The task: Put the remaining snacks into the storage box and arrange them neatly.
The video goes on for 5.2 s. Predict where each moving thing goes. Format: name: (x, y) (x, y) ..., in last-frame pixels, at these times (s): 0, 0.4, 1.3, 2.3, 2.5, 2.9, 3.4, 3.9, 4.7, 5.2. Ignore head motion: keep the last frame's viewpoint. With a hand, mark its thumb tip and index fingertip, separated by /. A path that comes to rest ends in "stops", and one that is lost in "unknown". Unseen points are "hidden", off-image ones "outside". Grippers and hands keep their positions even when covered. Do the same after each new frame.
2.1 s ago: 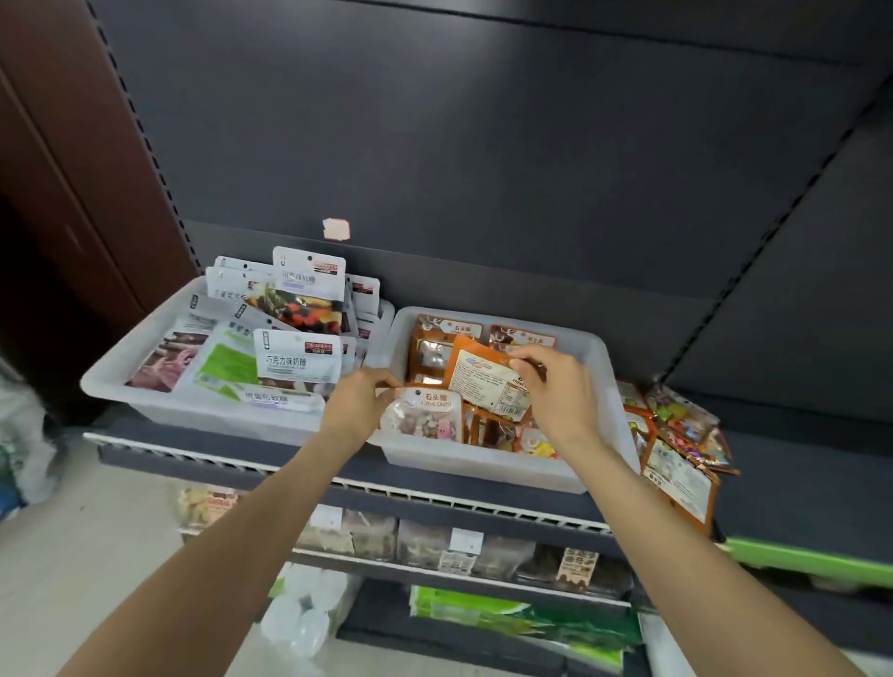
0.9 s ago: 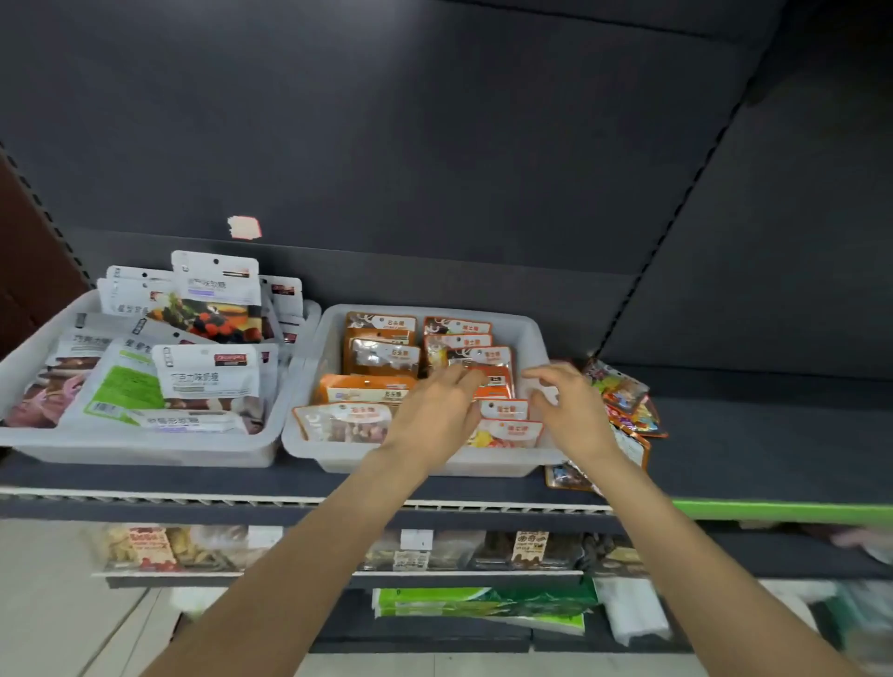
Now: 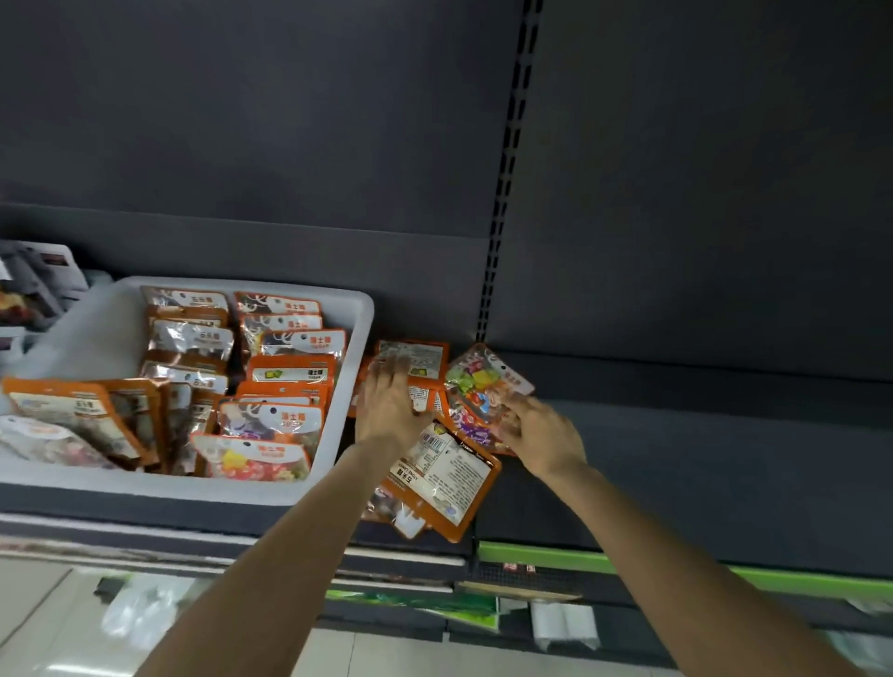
orange packet of colourful candy: (484, 377) (484, 374) (534, 378) (328, 352) (313, 355) (288, 372) (264, 361) (265, 409) (277, 391) (277, 391)
orange packet of colourful candy: (412, 360) (413, 363) (439, 355) (241, 379) (210, 394) (258, 427) (254, 441) stops
brown-orange snack packet with white label: (444, 477) (444, 477) (444, 477) (444, 477) (444, 477) (444, 477) (444, 477) (444, 477) (446, 453) (442, 444)
left hand: (436, 405)/(402, 346) (440, 406)/(415, 359) (433, 344)/(434, 340) (192, 340)/(216, 334) (158, 355)/(185, 344) (202, 438)/(228, 408) (201, 429)/(200, 357) (207, 453)/(218, 373) (442, 445)/(442, 387) (426, 453)/(417, 388)
right hand: (495, 421)/(501, 388) (494, 392)/(519, 360) (562, 366)/(555, 367) (359, 337)/(346, 330) (343, 340)/(332, 331) (312, 356)/(301, 347) (279, 337)/(272, 325) (281, 400)/(285, 383) (482, 426)/(485, 384) (504, 430)/(516, 385)

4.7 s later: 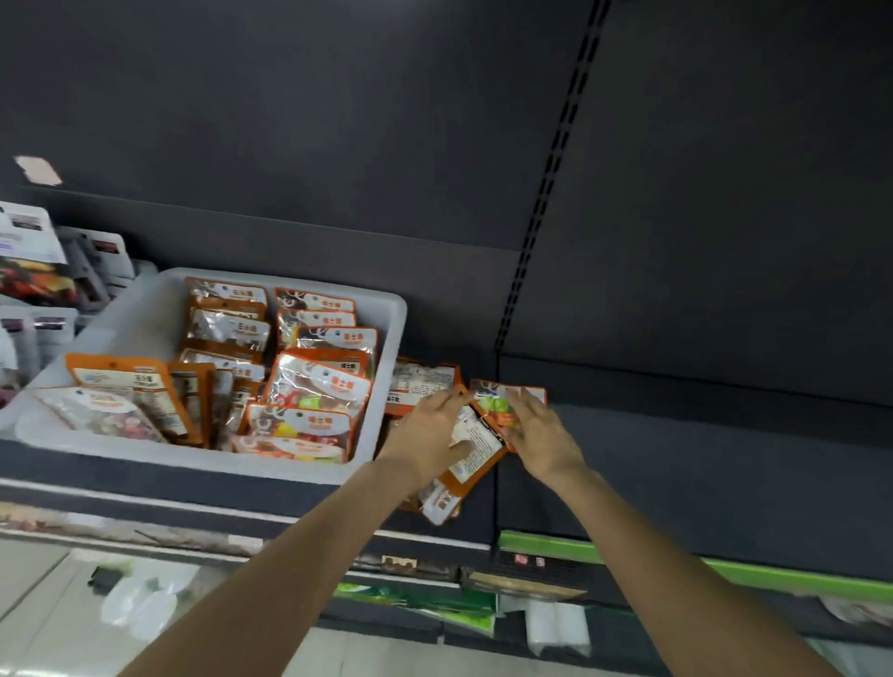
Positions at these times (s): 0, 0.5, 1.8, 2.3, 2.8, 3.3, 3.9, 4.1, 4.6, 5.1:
brown-orange snack packet with white label: (472, 447) (462, 441) (179, 367) (81, 307) (182, 352) hidden hidden hidden hidden hidden
orange packet of colourful candy: (504, 406) (514, 418) (308, 350) (275, 384) (287, 388) (306, 394) stops
clear brown-edged stone candy packets: (437, 500) (437, 500) (437, 500) (437, 500) (437, 500) (437, 500) (437, 500) (449, 472) (491, 474) (466, 465)
bunch of orange candy packets: (421, 382) (421, 382) (421, 382) (421, 382) (421, 382) (421, 382) (421, 382) (426, 391) (500, 388) (506, 390)
left hand: (471, 438)/(471, 385) (451, 447)/(444, 386) (128, 322)/(131, 313) (11, 254)/(15, 245) (162, 344)/(183, 346) (243, 356)/(260, 327) (448, 445)/(409, 387) (453, 458)/(406, 393) (501, 474)/(486, 398) (460, 456)/(443, 408)
right hand: (505, 424)/(507, 385) (523, 430)/(534, 388) (332, 327)/(323, 317) (281, 369)/(288, 337) (276, 387)/(281, 352) (369, 391)/(369, 356) (465, 425)/(467, 377) (444, 423)/(444, 382) (514, 417)/(513, 387) (508, 435)/(507, 389)

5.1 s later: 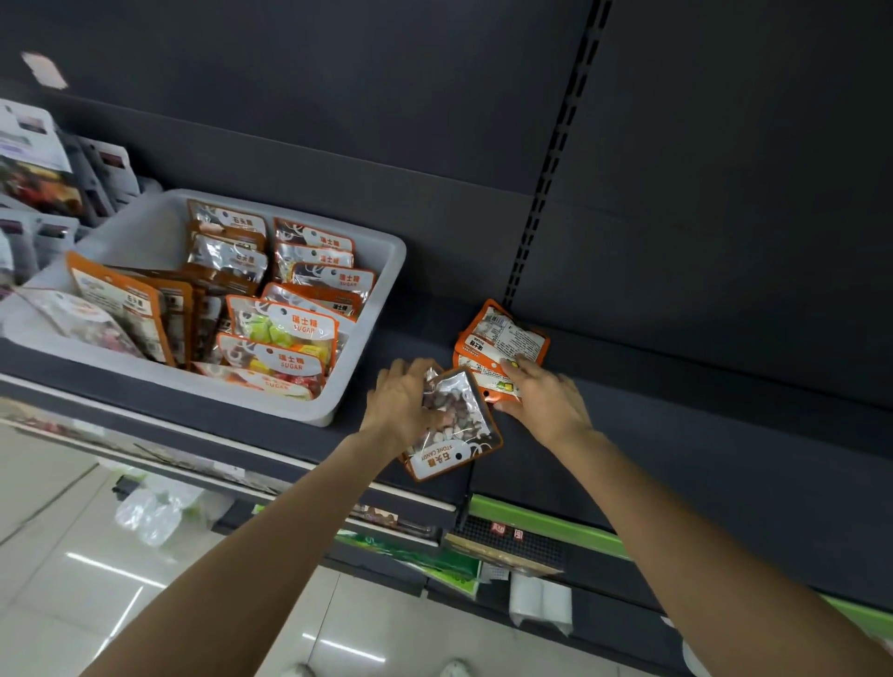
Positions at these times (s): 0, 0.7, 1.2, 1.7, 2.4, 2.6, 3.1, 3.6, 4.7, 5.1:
clear brown-edged stone candy packets: (449, 424) (478, 364) (234, 217) (136, 193) (165, 256) (156, 253) (134, 244) stops
bunch of orange candy packets: (500, 350) (543, 337) (335, 233) (267, 276) (258, 267) (273, 271) (288, 263) (306, 232) stops
left hand: (441, 413)/(431, 362) (459, 338)/(477, 331) (171, 166)/(179, 155) (81, 153)/(101, 145) (179, 225)/(204, 226) (229, 226)/(252, 215) (269, 244)/(285, 205) (269, 247)/(264, 204) (286, 256)/(278, 229) (279, 255)/(282, 239)
right hand: (498, 399)/(504, 351) (568, 336)/(566, 321) (373, 229)/(368, 229) (321, 274)/(320, 266) (314, 269)/(318, 267) (335, 271)/(339, 276) (338, 268)/(339, 273) (362, 227)/(370, 228) (361, 241)/(371, 247) (370, 231)/(374, 238)

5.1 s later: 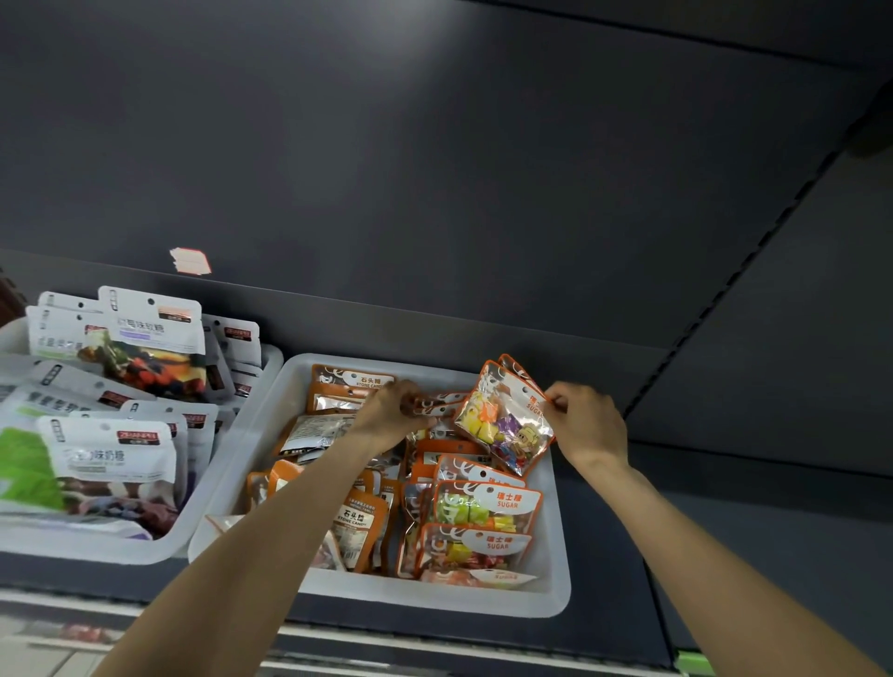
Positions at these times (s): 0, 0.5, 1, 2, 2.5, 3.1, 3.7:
bunch of orange candy packets: (507, 416) (505, 402) (494, 387) (462, 412) (467, 394) (454, 400) (454, 400)
orange candy packet with printed back: (444, 452) (444, 452) (444, 452) (444, 452) (444, 452) (444, 452) (477, 444)
left hand: (434, 419)/(424, 398) (422, 432)/(430, 419) (431, 443)/(459, 426) (422, 416)/(434, 410) (433, 426)/(436, 406) (424, 440)/(431, 434) (432, 459)/(445, 458)
right hand: (546, 397)/(543, 401) (539, 383)/(541, 387) (519, 364)/(519, 366) (507, 421)/(506, 423) (506, 440)/(493, 428) (492, 430)/(482, 408) (514, 430)/(491, 395)

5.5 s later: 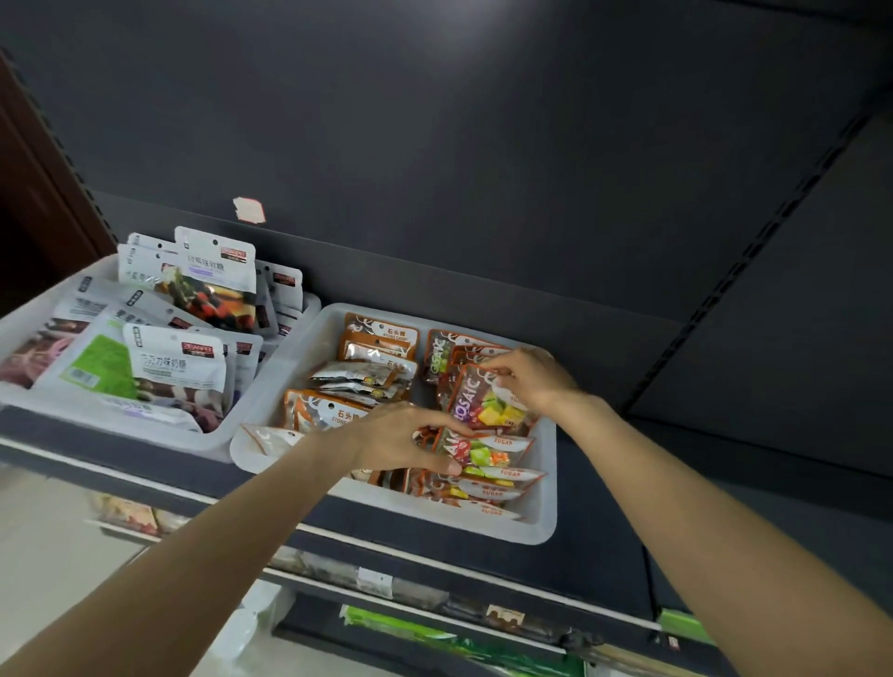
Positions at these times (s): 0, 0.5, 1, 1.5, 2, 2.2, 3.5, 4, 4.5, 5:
orange candy packet with printed back: (490, 399) (470, 387) (470, 387) (470, 387) (470, 387) (470, 387) (470, 387) (470, 387) (470, 387) hidden
orange candy packet with printed back: hidden hidden (479, 415) (469, 419) (498, 389) (506, 385) (483, 385) (478, 384) (481, 377) (481, 377)
clear orange-edged fruit candy packet: hidden hidden hidden hidden hidden hidden hidden (450, 424) (470, 425) (507, 378)
right hand: (495, 373)/(475, 359) (483, 428)/(472, 422) (505, 406)/(494, 389) (468, 423)/(470, 413) (524, 379)/(512, 351) (529, 377)/(513, 372) (470, 411)/(452, 388) (460, 418)/(460, 416) (482, 424)/(475, 420) (525, 372)/(523, 379)

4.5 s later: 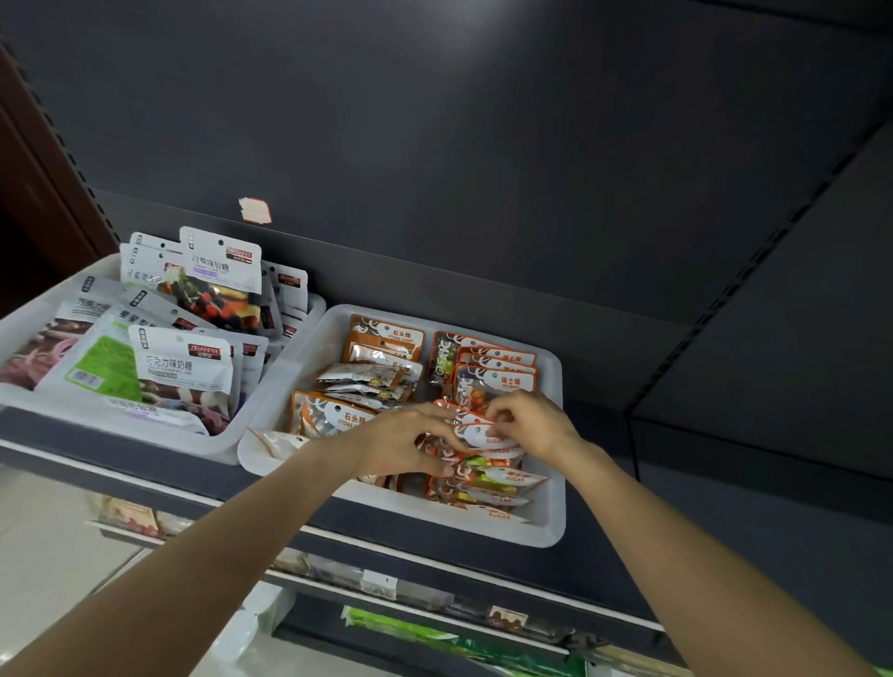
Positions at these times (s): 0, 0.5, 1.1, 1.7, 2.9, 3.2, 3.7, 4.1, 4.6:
clear orange-edged fruit candy packet: (477, 427) (515, 381) (519, 384) (499, 412) (489, 406) (482, 415) (488, 402) (491, 383) (489, 389)
left hand: (453, 466)/(470, 447) (490, 422)/(500, 381) (454, 387)/(457, 386) (472, 405)/(478, 356) (472, 451)/(477, 407) (449, 471)/(459, 425) (463, 447)/(469, 402) (468, 408)/(467, 370) (464, 355)/(457, 335)
right hand: (489, 426)/(482, 422) (533, 374)/(531, 381) (544, 373)/(536, 382) (505, 406)/(493, 404) (489, 405)/(494, 374) (477, 397)/(485, 368) (502, 386)/(500, 387) (500, 364)/(508, 339) (516, 376)/(514, 380)

